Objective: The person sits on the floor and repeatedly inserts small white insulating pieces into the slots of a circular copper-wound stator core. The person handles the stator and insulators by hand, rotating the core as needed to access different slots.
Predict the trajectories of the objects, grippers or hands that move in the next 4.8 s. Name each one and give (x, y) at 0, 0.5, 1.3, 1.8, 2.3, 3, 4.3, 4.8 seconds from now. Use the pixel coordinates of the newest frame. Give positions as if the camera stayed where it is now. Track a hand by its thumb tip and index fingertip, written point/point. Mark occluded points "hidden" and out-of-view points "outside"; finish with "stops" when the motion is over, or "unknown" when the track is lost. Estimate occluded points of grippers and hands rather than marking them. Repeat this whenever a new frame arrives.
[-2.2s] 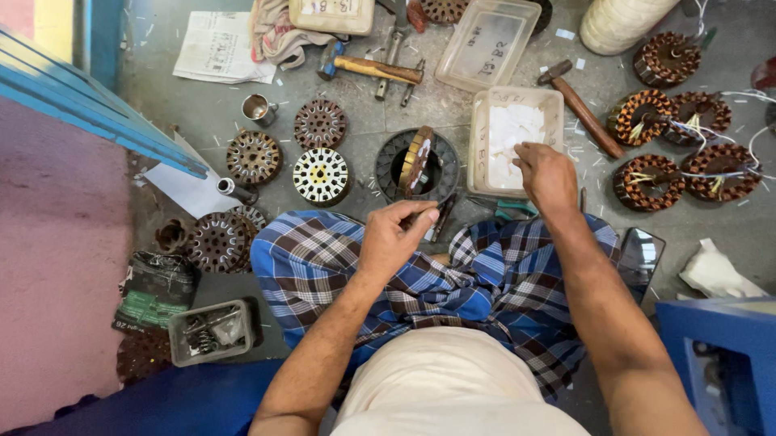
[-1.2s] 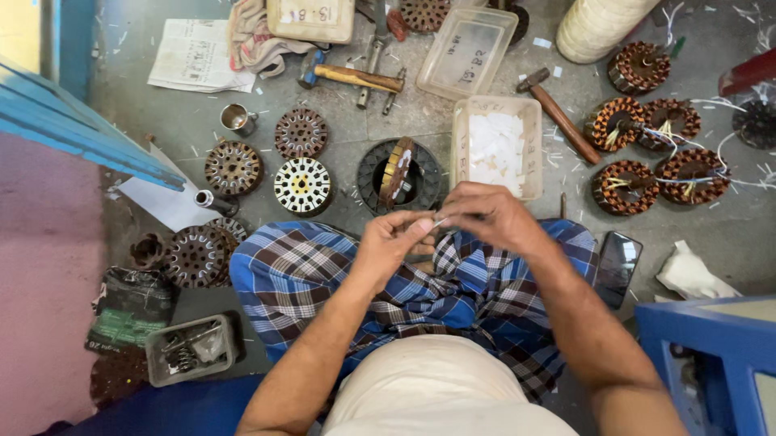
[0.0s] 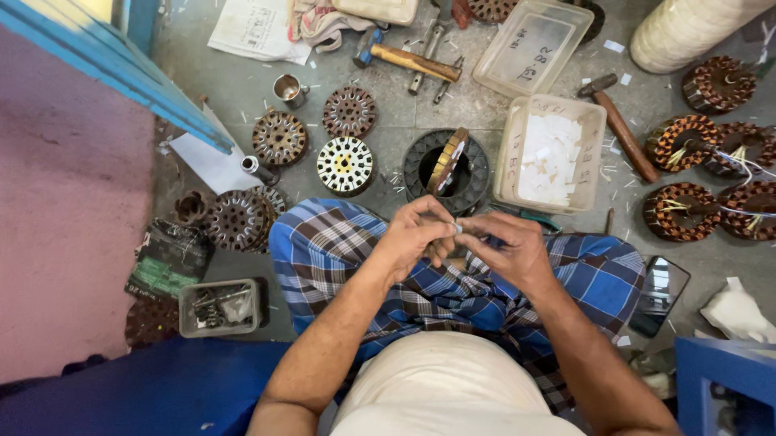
small white insulating piece: (458, 226) (450, 174) (451, 174) (453, 171) (455, 175) (453, 176) (448, 183) hidden
left hand: (452, 227)/(448, 222) (442, 193)/(439, 166) (441, 192)/(438, 167) (442, 193)/(438, 167) (444, 187)/(444, 169) (445, 189)/(443, 169) (443, 197)/(436, 171) (445, 192)/(434, 169)
right hand: (462, 240)/(462, 222) (457, 179)/(458, 168) (455, 177)/(456, 167) (453, 176)/(459, 164) (461, 184)/(460, 173) (463, 176)/(463, 168) (455, 187)/(457, 175) (462, 189)/(456, 174)

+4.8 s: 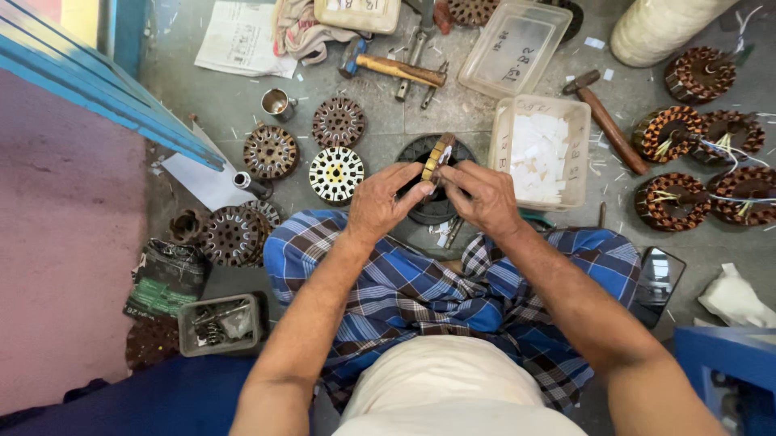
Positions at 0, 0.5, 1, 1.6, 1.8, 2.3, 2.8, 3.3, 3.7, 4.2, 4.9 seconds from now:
small white insulating piece: hidden hidden (536, 158) (452, 208) (449, 221) (439, 198) (432, 168) stops
left hand: (430, 188)/(418, 166) (429, 189)/(419, 172) (432, 194)/(418, 168) (445, 216)/(445, 206) (445, 222)/(445, 216) (430, 203)/(421, 194) (423, 186)/(419, 168) (425, 184)/(421, 165) (419, 177)/(419, 157) (424, 182)/(422, 161) (425, 184)/(417, 162)
right hand: (447, 184)/(440, 170) (519, 186)/(526, 165) (532, 162)/(537, 155) (461, 215)/(461, 195) (455, 220)/(457, 213) (447, 208)/(448, 192) (441, 174)/(440, 161) (437, 168)/(441, 160) (443, 171)/(443, 164) (437, 170)/(437, 164) (435, 175)/(437, 164)

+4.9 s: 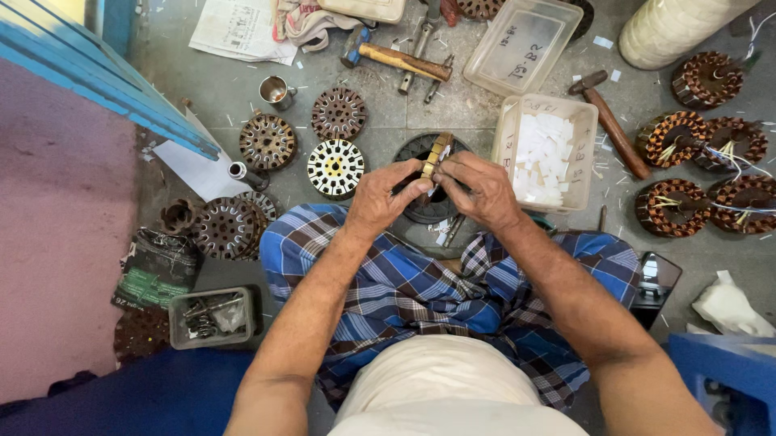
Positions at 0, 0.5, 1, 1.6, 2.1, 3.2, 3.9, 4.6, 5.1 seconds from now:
small white insulating piece: hidden hidden hidden hidden hidden (471, 224) (447, 225) (435, 183) (438, 178)
left hand: (428, 189)/(420, 166) (427, 198)/(417, 171) (431, 196)/(419, 173) (431, 200)/(420, 172) (428, 205)/(412, 170) (465, 230)/(464, 224) (440, 224)/(440, 218) (425, 196)/(424, 182) (426, 195)/(425, 179)
right hand: (438, 180)/(440, 169) (511, 171)/(516, 156) (518, 194)/(522, 182) (522, 185)/(525, 179) (540, 172)/(543, 154) (478, 233)/(479, 218) (457, 238)/(456, 220) (446, 184)/(444, 173) (442, 178)/(445, 171)

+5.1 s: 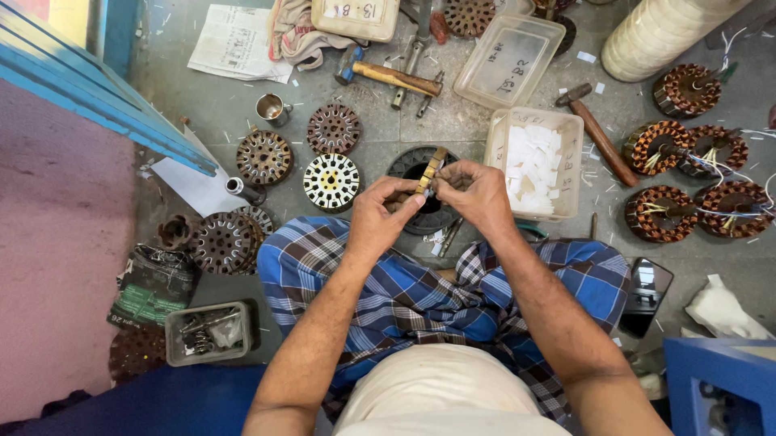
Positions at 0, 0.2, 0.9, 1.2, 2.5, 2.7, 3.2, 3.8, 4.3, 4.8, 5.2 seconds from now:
rusty brown stator core: (430, 173) (429, 173) (428, 173) (432, 172) (432, 174) (434, 174) (429, 175) (419, 176) (413, 191) (359, 167) (301, 112)
left hand: (421, 200)/(420, 185) (421, 199)/(418, 185) (419, 199)/(420, 178) (423, 200)/(424, 178) (424, 202)/(420, 176) (424, 201)/(418, 175) (426, 205)/(415, 182) (405, 187)/(402, 172) (381, 183)/(390, 172) (335, 179)/(338, 161) (323, 179)/(329, 177)
right hand: (437, 183)/(440, 176) (434, 183)/(438, 177) (439, 187)/(441, 179) (437, 188)/(438, 180) (438, 191)/(438, 181) (439, 190)/(437, 180) (506, 179)/(510, 163) (517, 183)/(523, 168) (420, 243)/(438, 147) (364, 212)/(368, 116) (318, 145)/(293, 73)

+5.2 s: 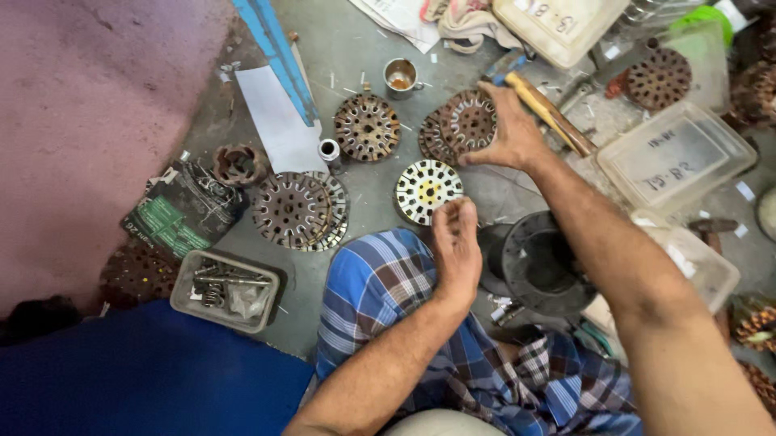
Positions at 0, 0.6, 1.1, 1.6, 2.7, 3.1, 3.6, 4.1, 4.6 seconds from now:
rusty brown stator core: (470, 124) (438, 120) (657, 210) stops
pale yellow-white stator core: (429, 191) (429, 191) (435, 177) (548, 231) (611, 269) (623, 266) (657, 280) stops
small white insulating piece: hidden hidden hidden hidden hidden hidden (675, 294) (655, 355) (626, 352)
left hand: (469, 207)/(468, 204) (478, 203)/(475, 200) (467, 197)/(476, 203) (557, 301)/(536, 274) (623, 309)/(612, 299) (624, 306)/(615, 290) (636, 316)/(622, 280) (667, 373)/(670, 354) (629, 357)/(630, 348)
right hand: (463, 162)/(480, 79) (458, 161)/(449, 82) (434, 176)/(402, 157) (543, 285)/(600, 193) (652, 286)/(662, 267) (653, 295)/(680, 267) (673, 296)/(677, 287) (647, 356)/(646, 346) (634, 356)/(634, 346)

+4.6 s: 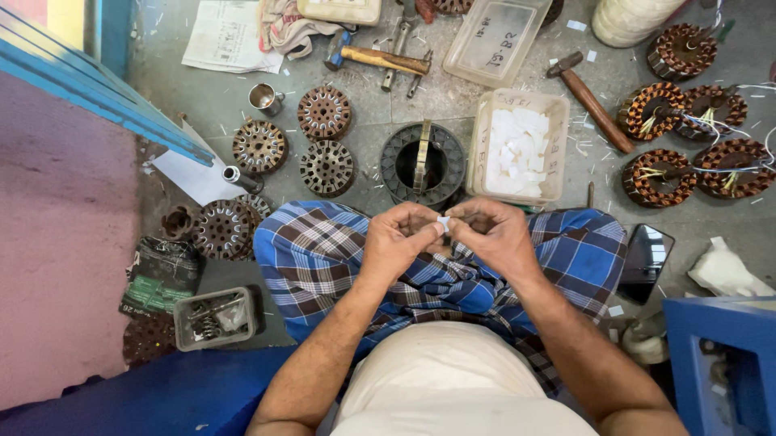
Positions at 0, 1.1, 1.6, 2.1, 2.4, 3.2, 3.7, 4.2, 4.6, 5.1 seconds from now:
small white insulating piece: (443, 223) (425, 167) (425, 165) (429, 169) (428, 170) hidden hidden hidden hidden hidden
left hand: (440, 226)/(439, 218) (418, 190)/(411, 160) (417, 191)/(409, 160) (420, 192)/(417, 164) (418, 193)/(415, 164) (418, 193)/(407, 175) (419, 193)/(407, 173) (415, 200)/(408, 189) (445, 227)/(458, 232) (443, 233)/(449, 225)
right hand: (452, 223)/(452, 215) (430, 171)/(430, 162) (437, 170)/(436, 152) (435, 170)/(435, 164) (433, 171)/(434, 165) (484, 166)/(485, 153) (502, 180)/(505, 172) (503, 176)/(508, 165) (449, 236)/(443, 212) (449, 251)/(438, 216)

